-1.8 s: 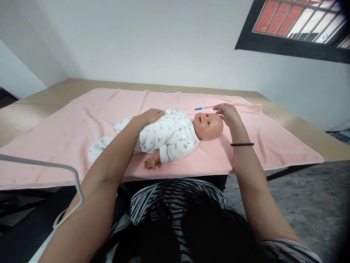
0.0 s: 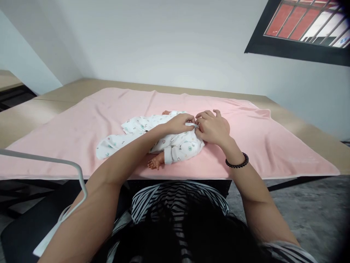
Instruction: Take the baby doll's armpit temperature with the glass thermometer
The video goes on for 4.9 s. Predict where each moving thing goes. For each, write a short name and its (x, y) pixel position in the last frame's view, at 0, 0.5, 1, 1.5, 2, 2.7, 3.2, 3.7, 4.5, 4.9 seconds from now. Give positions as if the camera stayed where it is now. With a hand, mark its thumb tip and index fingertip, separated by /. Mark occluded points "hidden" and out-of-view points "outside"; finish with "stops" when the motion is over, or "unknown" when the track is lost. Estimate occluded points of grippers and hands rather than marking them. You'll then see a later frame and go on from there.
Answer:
left hand: (193, 128)/(193, 127) (192, 129)/(192, 127) (191, 129)/(191, 126) (191, 131)/(190, 128) (182, 128)/(184, 126) (176, 127)/(179, 125) (177, 129)/(178, 127) (177, 130)/(178, 128) (178, 131)/(178, 128) (180, 132)/(178, 126)
right hand: (198, 126)/(196, 126) (198, 127)/(199, 128) (197, 126)/(198, 128) (197, 127)/(197, 131) (196, 127)/(199, 133) (197, 125)/(193, 128) stops

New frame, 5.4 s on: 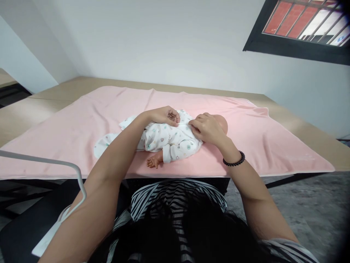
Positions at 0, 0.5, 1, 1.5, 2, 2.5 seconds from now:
left hand: (178, 129)/(177, 125) (169, 128)/(164, 124) (165, 129)/(161, 125) (166, 129)/(162, 125) (166, 130)/(162, 125) (158, 134)/(158, 132)
right hand: (193, 126)/(192, 128) (193, 125)/(191, 128) (193, 125)/(192, 128) (193, 125)/(192, 129) (193, 125)/(191, 128) (196, 137)/(191, 136)

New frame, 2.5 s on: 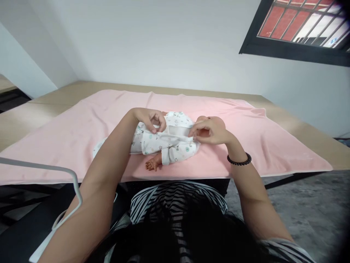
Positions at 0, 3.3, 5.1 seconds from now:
left hand: (157, 137)/(156, 134) (185, 126)/(180, 123) (171, 112)/(168, 106)
right hand: (194, 139)/(189, 138) (217, 115)/(220, 117) unknown

